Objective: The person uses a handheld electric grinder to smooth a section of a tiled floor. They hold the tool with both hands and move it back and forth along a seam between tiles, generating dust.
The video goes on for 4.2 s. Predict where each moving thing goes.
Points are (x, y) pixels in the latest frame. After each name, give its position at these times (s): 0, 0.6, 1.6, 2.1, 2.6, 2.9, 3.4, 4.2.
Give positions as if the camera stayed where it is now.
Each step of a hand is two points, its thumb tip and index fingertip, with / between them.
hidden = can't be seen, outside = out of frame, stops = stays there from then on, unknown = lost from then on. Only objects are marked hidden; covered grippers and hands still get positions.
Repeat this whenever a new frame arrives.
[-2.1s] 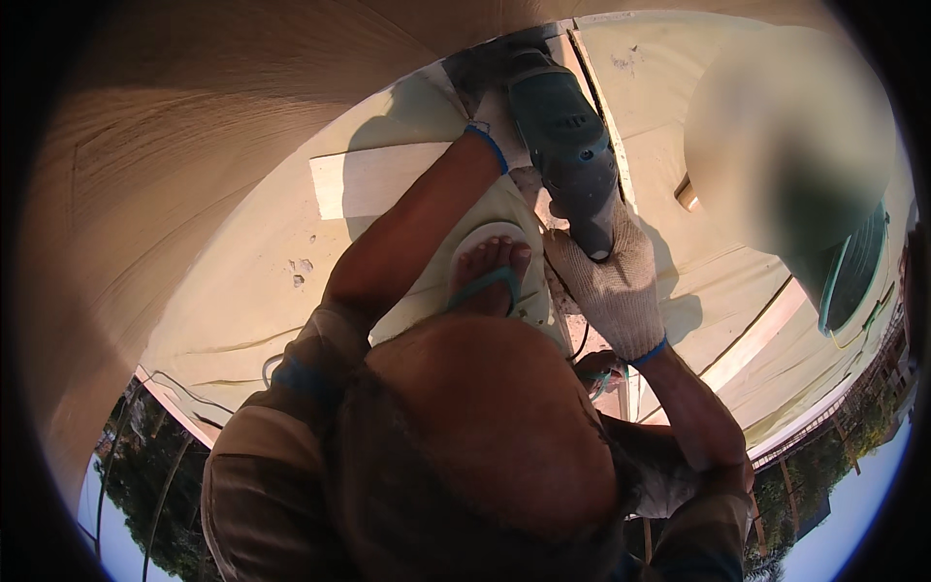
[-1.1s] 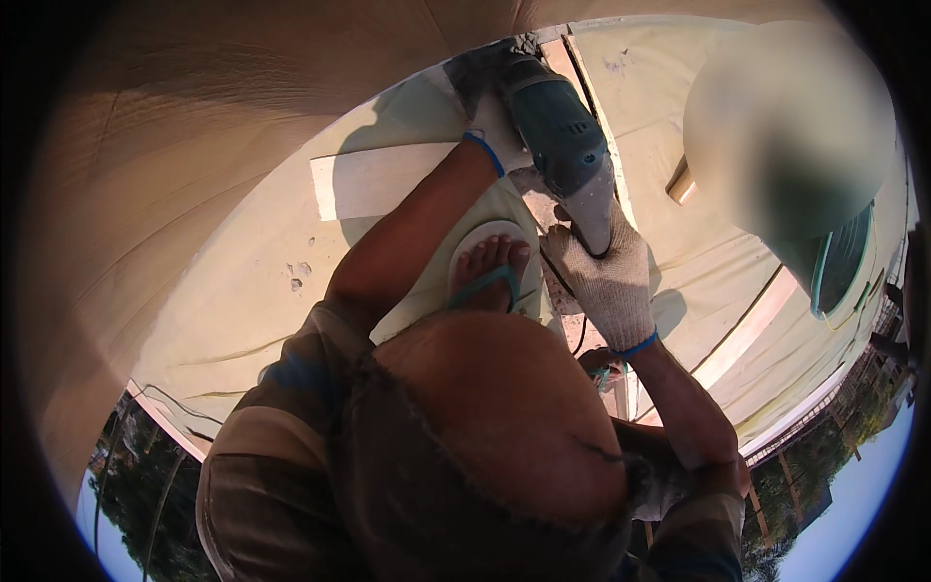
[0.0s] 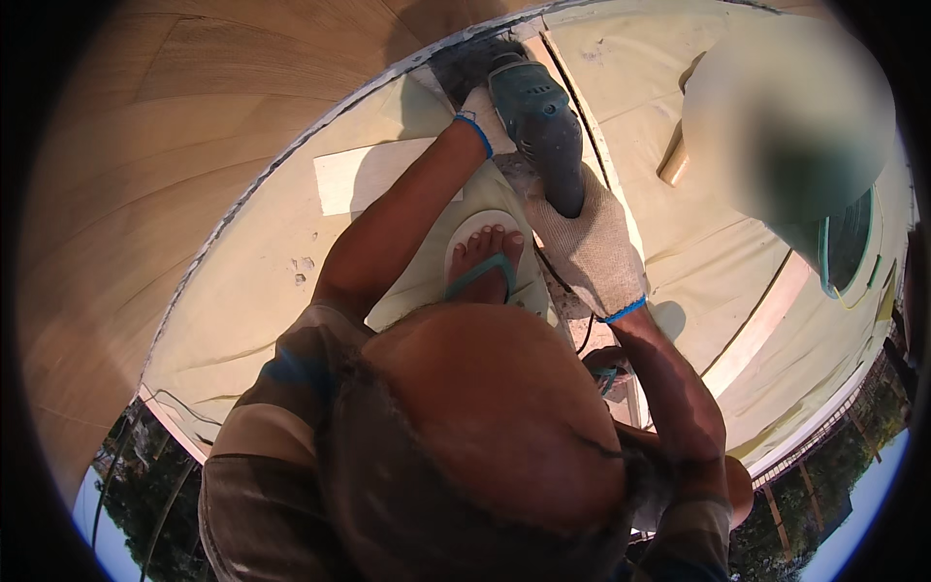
teal and gray corded power drill: (537, 119) (616, 153) (561, 151) (558, 165) (555, 174) (532, 188) (517, 165) (485, 156)
left hand: (523, 83)/(546, 93) (529, 78)/(568, 72) (513, 96)/(544, 92) (516, 96)/(542, 93) (498, 109)/(536, 109) (532, 136)/(536, 131) (490, 106)/(512, 107) (470, 100)/(502, 98)
right hand: (536, 199)/(547, 175) (619, 283)/(620, 241) (568, 256)/(583, 225) (558, 271)/(569, 222) (562, 277)/(576, 243) (550, 285)/(566, 240) (547, 262)/(559, 210) (519, 246)/(532, 216)

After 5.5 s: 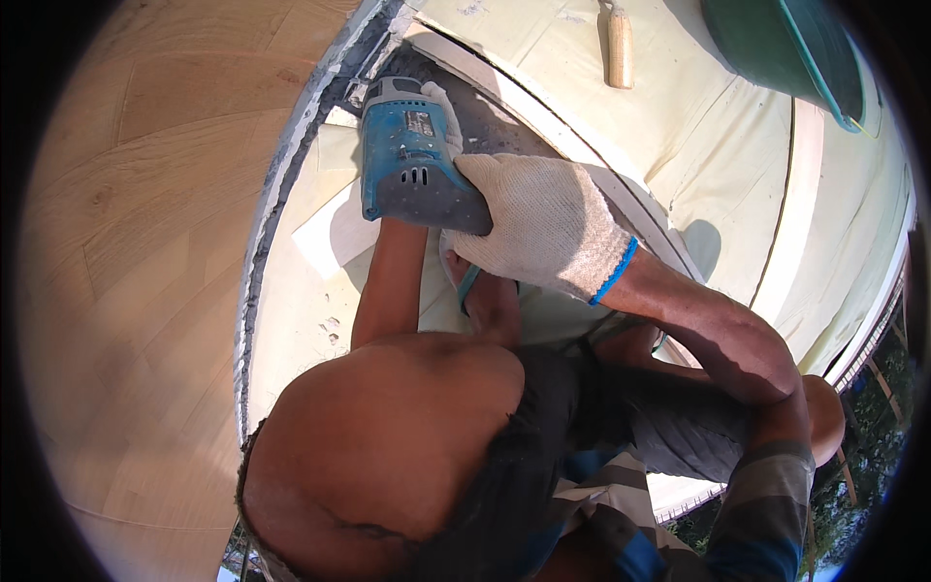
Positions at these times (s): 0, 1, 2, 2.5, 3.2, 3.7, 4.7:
teal and gray corded power drill: (409, 156) (438, 143) (479, 140) (467, 144) (460, 127) (518, 166) (544, 168)
left hand: (390, 99)/(424, 86) (431, 104)/(443, 90) (486, 100)/(485, 90) (443, 107)/(461, 94) (420, 96)/(445, 78) (482, 137)/(511, 125) (448, 89)/(427, 66)
right hand: (465, 221)/(476, 191) (479, 224)/(475, 172) (518, 235)/(514, 171) (524, 232)/(518, 177) (509, 203)/(504, 162) (579, 238)/(566, 190) (605, 234)/(598, 203)

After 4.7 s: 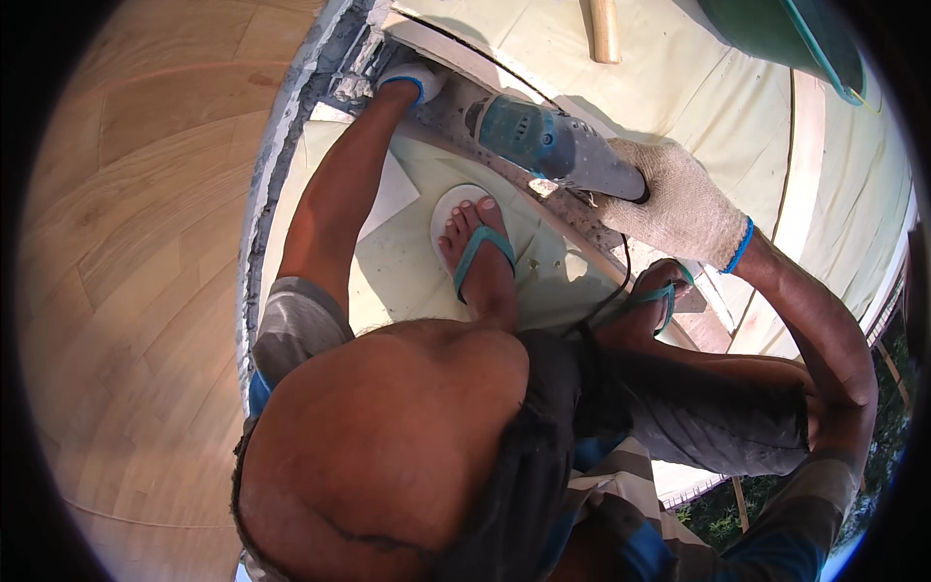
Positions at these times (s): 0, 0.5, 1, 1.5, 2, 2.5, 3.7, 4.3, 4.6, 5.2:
teal and gray corded power drill: (538, 141) (550, 140) (552, 140) (535, 142) (550, 143) (558, 139) (477, 159) (476, 132) (461, 122) (495, 156)
left hand: (446, 72)/(423, 51) (458, 71)/(439, 61) (452, 77)/(434, 61) (432, 54)/(424, 56) (435, 55)/(430, 58) (443, 47)/(445, 53) (409, 157)/(486, 122) (426, 120)/(476, 91) (432, 114)/(476, 89) (457, 140)/(506, 112)
right hand: (604, 206)/(597, 175) (613, 205)/(605, 168) (615, 208)/(607, 169) (611, 209)/(601, 169) (623, 211)/(606, 174) (621, 211)/(605, 171) (575, 208)/(531, 138) (553, 169)/(520, 108) (547, 158)/(513, 96) (585, 198)/(547, 138)

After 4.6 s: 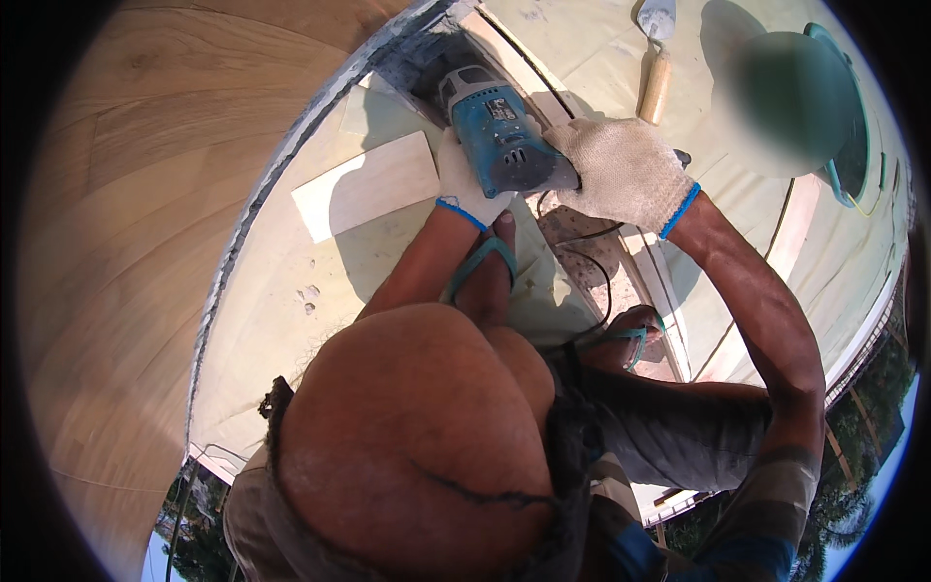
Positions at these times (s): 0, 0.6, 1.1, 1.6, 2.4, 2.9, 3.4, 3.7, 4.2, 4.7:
teal and gray corded power drill: (495, 135) (520, 175) (524, 183) (496, 158) (524, 169) (505, 147) (512, 160) (539, 164) (539, 179) (566, 168)
left hand: (466, 121)/(512, 109) (482, 152)/(536, 138) (480, 149)/(543, 149) (446, 127)/(508, 125) (476, 138)/(531, 137) (456, 118)/(515, 120) (468, 131)/(518, 132) (494, 138)/(538, 137) (474, 157)/(551, 179) (477, 98)/(454, 90)
right hand: (568, 188)/(552, 126) (596, 231)/(576, 170) (600, 207)/(591, 184) (577, 178)/(569, 159) (599, 210)/(585, 174) (576, 190)/(562, 150) (579, 202)/(564, 164) (615, 206)/(584, 156) (620, 235)/(593, 177) (607, 228)/(607, 187)

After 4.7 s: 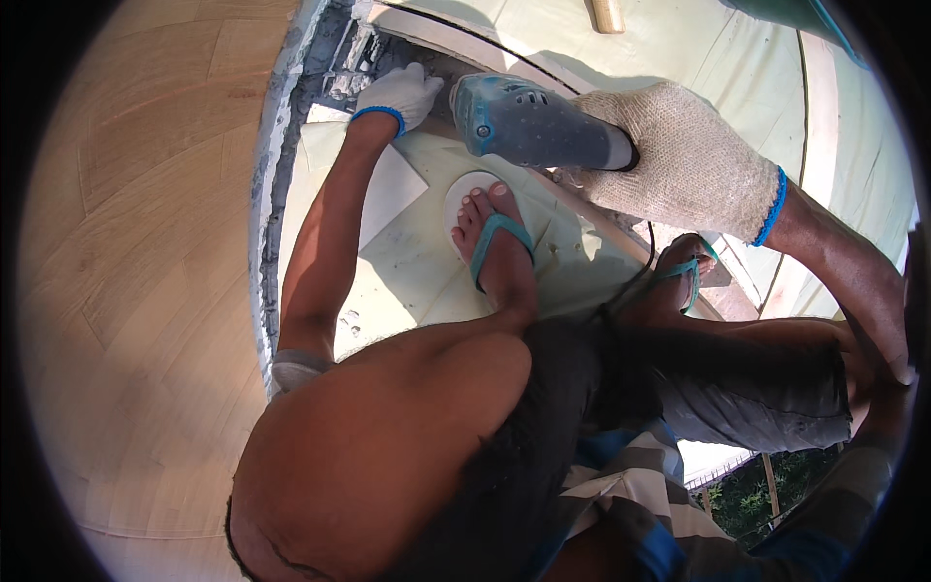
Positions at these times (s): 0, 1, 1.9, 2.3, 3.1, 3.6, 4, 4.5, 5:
teal and gray corded power drill: (524, 122) (537, 132) (542, 143) (536, 141) (559, 147) (550, 151) (569, 177) (549, 139) (517, 124)
left hand: (436, 74)/(414, 75) (420, 67)/(404, 54) (445, 94)/(432, 87) (445, 48)/(428, 42) (448, 61)/(422, 67) unknown
right hand: (593, 175)/(583, 125) (616, 189)/(583, 129) (636, 194)/(596, 138) (632, 190)/(590, 130) (641, 206)/(610, 147) (639, 211)/(601, 140) (649, 217)/(614, 157) (638, 197)/(606, 140) (596, 184)/(580, 139)

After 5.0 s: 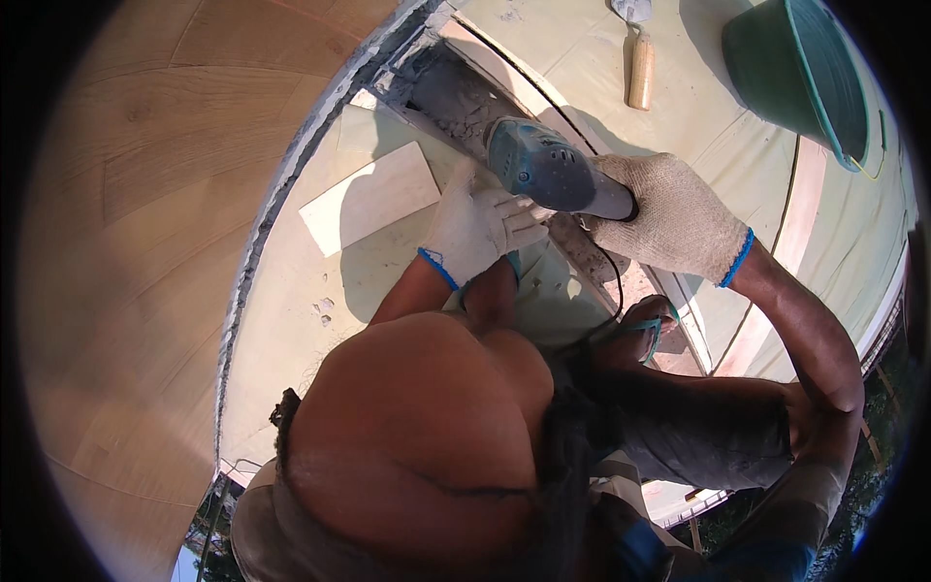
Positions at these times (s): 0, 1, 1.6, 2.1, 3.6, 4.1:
teal and gray corded power drill: (541, 164) (495, 169) (486, 143) (512, 169) (496, 160) (493, 131)
left hand: (484, 154)/(517, 163) (437, 133)/(494, 117) (426, 106)/(479, 92) (453, 133)/(501, 113) (413, 126)/(491, 109) (408, 110)/(478, 88)
right hand: (595, 228)/(588, 189) (574, 225)/(565, 173) (565, 200)/(548, 158) (596, 234)/(569, 185) (567, 233)/(547, 167) (568, 184)/(556, 147)

